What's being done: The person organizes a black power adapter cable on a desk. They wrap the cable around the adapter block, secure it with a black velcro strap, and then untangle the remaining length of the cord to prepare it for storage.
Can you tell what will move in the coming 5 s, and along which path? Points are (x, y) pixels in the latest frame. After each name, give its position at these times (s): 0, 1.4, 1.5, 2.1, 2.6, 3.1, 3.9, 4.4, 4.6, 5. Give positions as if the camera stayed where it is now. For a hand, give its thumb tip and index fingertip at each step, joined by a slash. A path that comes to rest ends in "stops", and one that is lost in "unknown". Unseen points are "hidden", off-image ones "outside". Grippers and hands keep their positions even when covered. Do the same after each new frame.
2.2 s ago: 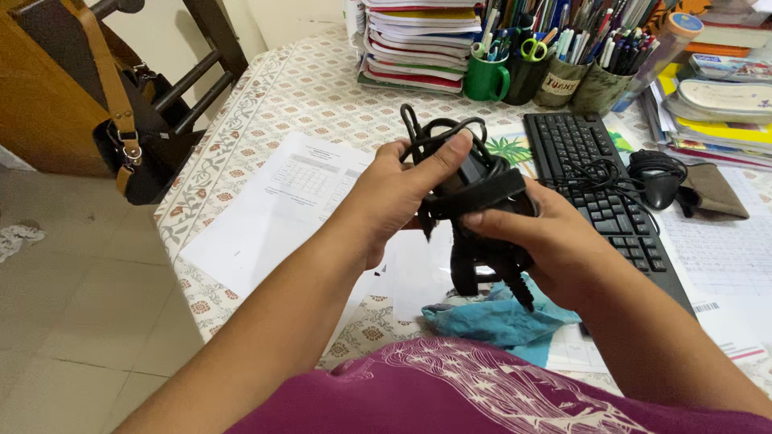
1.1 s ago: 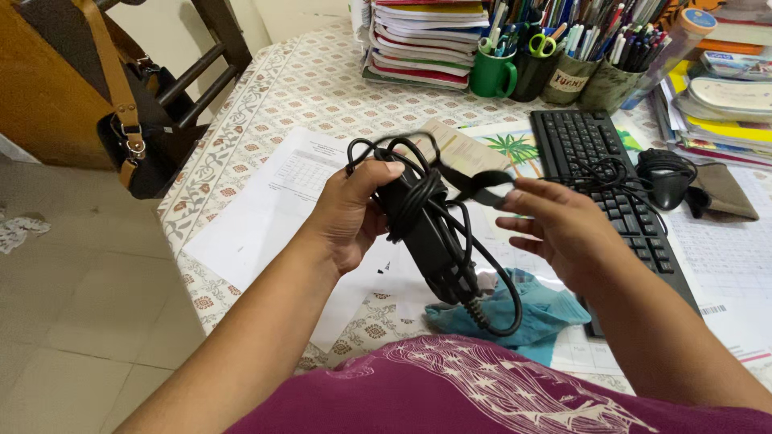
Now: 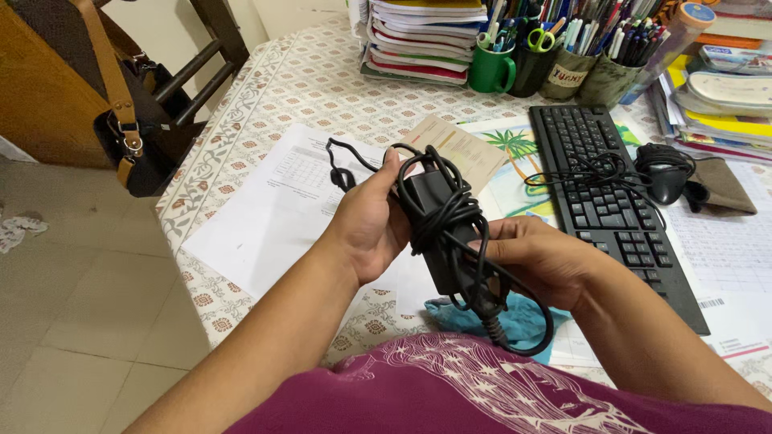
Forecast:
black power adapter with cable: (444, 229) (440, 233) (449, 233) (444, 216) (463, 210) (477, 209) (473, 208) (439, 205) (450, 222) (441, 204)
left hand: (389, 152)/(434, 169) (432, 192)/(442, 216) (445, 197)/(455, 217) (416, 170)/(447, 190) (430, 163)/(457, 180) (417, 168)/(420, 228) (482, 248)/(472, 239) (426, 216)/(425, 229) (421, 238)/(420, 242) (409, 222)/(410, 227)
right hand: (471, 245)/(460, 251) (496, 207)/(466, 161) (488, 202)/(454, 144) (488, 182)/(459, 191) (489, 171)/(454, 190) (511, 175)/(477, 183) (529, 164)/(474, 175) (519, 164)/(518, 174) (528, 158)/(529, 163) (578, 200)/(558, 164)

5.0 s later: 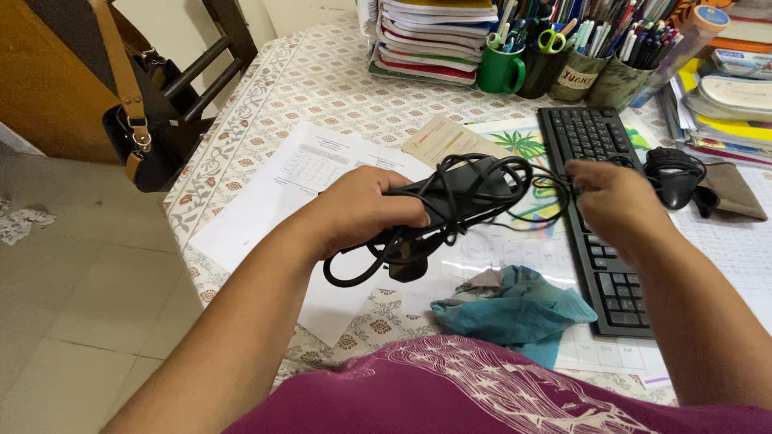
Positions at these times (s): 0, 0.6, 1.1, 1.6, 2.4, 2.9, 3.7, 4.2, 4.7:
black power adapter with cable: (449, 203) (448, 193) (436, 187) (436, 154) (447, 159) (463, 158) (406, 157) (390, 202) (378, 273)
left hand: (418, 219)/(418, 225) (421, 215)/(422, 220) (416, 228)/(417, 176) (411, 217)/(408, 130) (421, 208)/(431, 118) (458, 247)/(438, 107) (405, 159)/(408, 140) (414, 201)/(405, 179) (393, 289)/(395, 260)
right hand: (587, 200)/(567, 164) (524, 195)/(516, 153) (549, 189)/(541, 176) (461, 244)/(446, 235) (538, 181)/(542, 144) (447, 190)/(444, 219) (479, 194)/(469, 213) (549, 146)/(539, 154) (571, 145)/(574, 141)

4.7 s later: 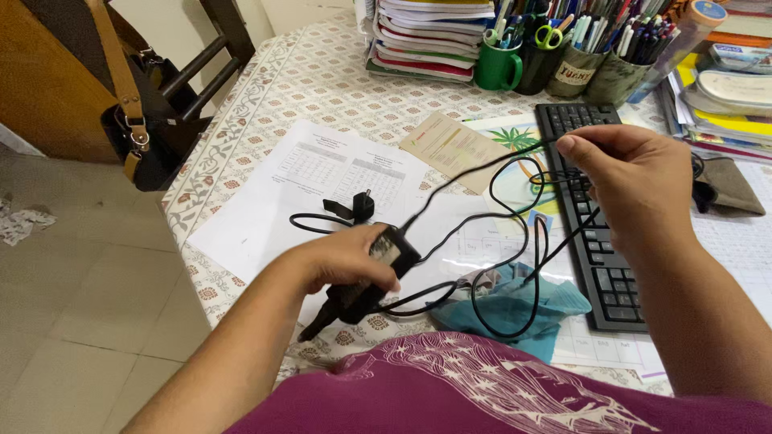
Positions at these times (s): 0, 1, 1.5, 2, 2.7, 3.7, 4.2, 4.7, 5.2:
black power adapter with cable: (374, 272) (364, 242) (347, 208) (374, 233) (399, 298) (327, 272) (334, 281) (336, 285) (343, 289)
left hand: (390, 288)/(392, 259) (383, 204)/(394, 199) (340, 145)/(355, 126) (325, 106)/(388, 190) (441, 222)/(448, 259) (346, 237)/(343, 227) (356, 245)/(354, 240) (351, 221)/(333, 224) (402, 241)/(398, 210)
right hand: (567, 143)/(570, 139) (550, 174)/(561, 139) (455, 208)/(444, 238) (431, 222)/(431, 235) (521, 91)/(494, 113) (695, 19)/(630, 32) (536, 69)/(500, 86) (464, 147)/(439, 147) (402, 279)/(392, 271)

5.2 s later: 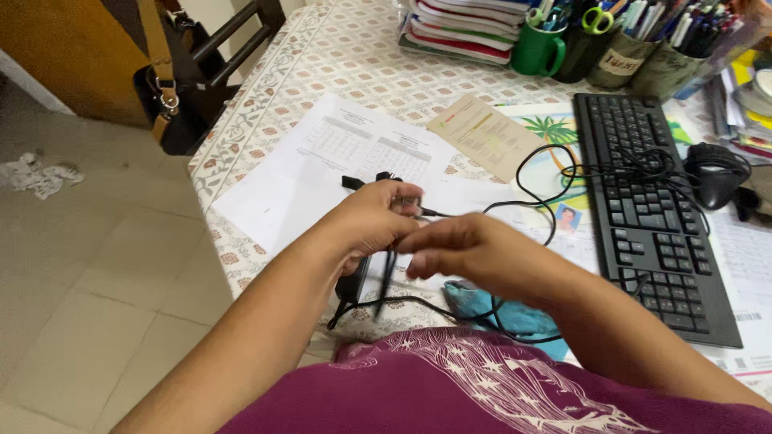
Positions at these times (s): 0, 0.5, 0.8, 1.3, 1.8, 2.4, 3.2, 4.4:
black power adapter with cable: (359, 268) (371, 266) (370, 261) (371, 241) (376, 251) (382, 256) (391, 261) (402, 264)
left hand: (422, 224)/(420, 192) (422, 247)/(383, 212) (406, 222)/(392, 205) (366, 179)/(390, 212) (397, 215)/(403, 229) (402, 223)/(412, 238) (394, 222)/(411, 227) (393, 195)/(399, 225)
right hand: (420, 262)/(410, 253) (452, 286)/(450, 267) (457, 226)/(458, 222) (447, 151)/(451, 140) (435, 131)/(462, 129) (443, 131)/(465, 133) (472, 211)/(463, 174) (464, 274)/(415, 243)

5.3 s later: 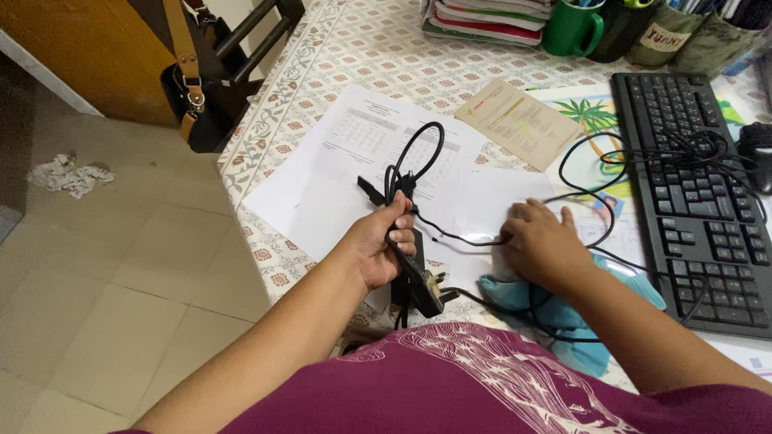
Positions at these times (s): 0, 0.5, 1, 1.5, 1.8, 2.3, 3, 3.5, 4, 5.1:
black power adapter with cable: (408, 256) (392, 258) (377, 257) (372, 247) (376, 219) (380, 201) (381, 213) (376, 222) (405, 234) (402, 261)
left hand: (400, 191)/(402, 208) (385, 192)/(391, 202) (368, 185)/(372, 197) (353, 156)/(361, 171) (317, 98)/(328, 110) (332, 98)/(344, 115) (350, 128)/(359, 142) (353, 136)/(362, 148) (414, 166)/(417, 184) (429, 194)/(423, 221)
right hand: (508, 245)/(506, 233) (538, 187)/(526, 181) (505, 182)/(508, 158) (416, 318)/(418, 320) (423, 312)/(425, 310) (438, 252)/(423, 250) (436, 274)/(435, 247) (485, 336)/(470, 313) (489, 204)/(485, 193) (458, 178)/(447, 153)

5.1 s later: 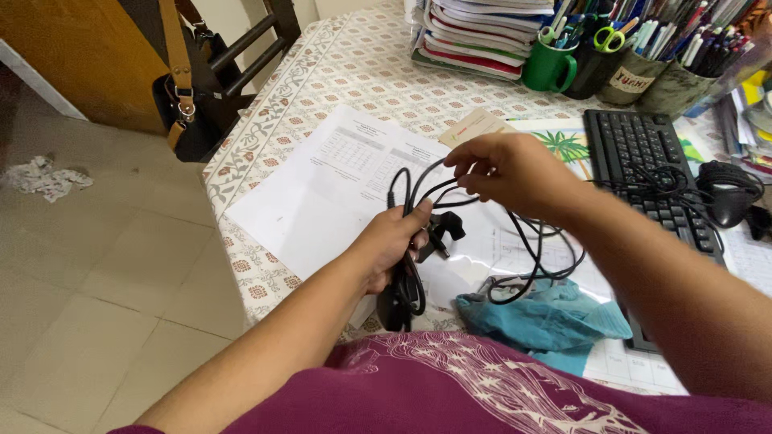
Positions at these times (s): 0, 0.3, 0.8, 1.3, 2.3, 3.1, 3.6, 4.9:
left hand: (432, 200)/(425, 227) (402, 196)/(409, 214) (385, 191)/(390, 209) (396, 193)/(402, 211) (388, 196)/(401, 227) (380, 195)/(390, 222) (399, 203)/(405, 220) (407, 211)/(405, 226)
right hand: (462, 185)/(451, 161) (469, 219)/(484, 179) (532, 282)/(546, 269) (531, 235)/(524, 237) (457, 244)/(428, 208) (537, 219)/(531, 206) (463, 183)/(453, 174) (482, 191)/(485, 194)

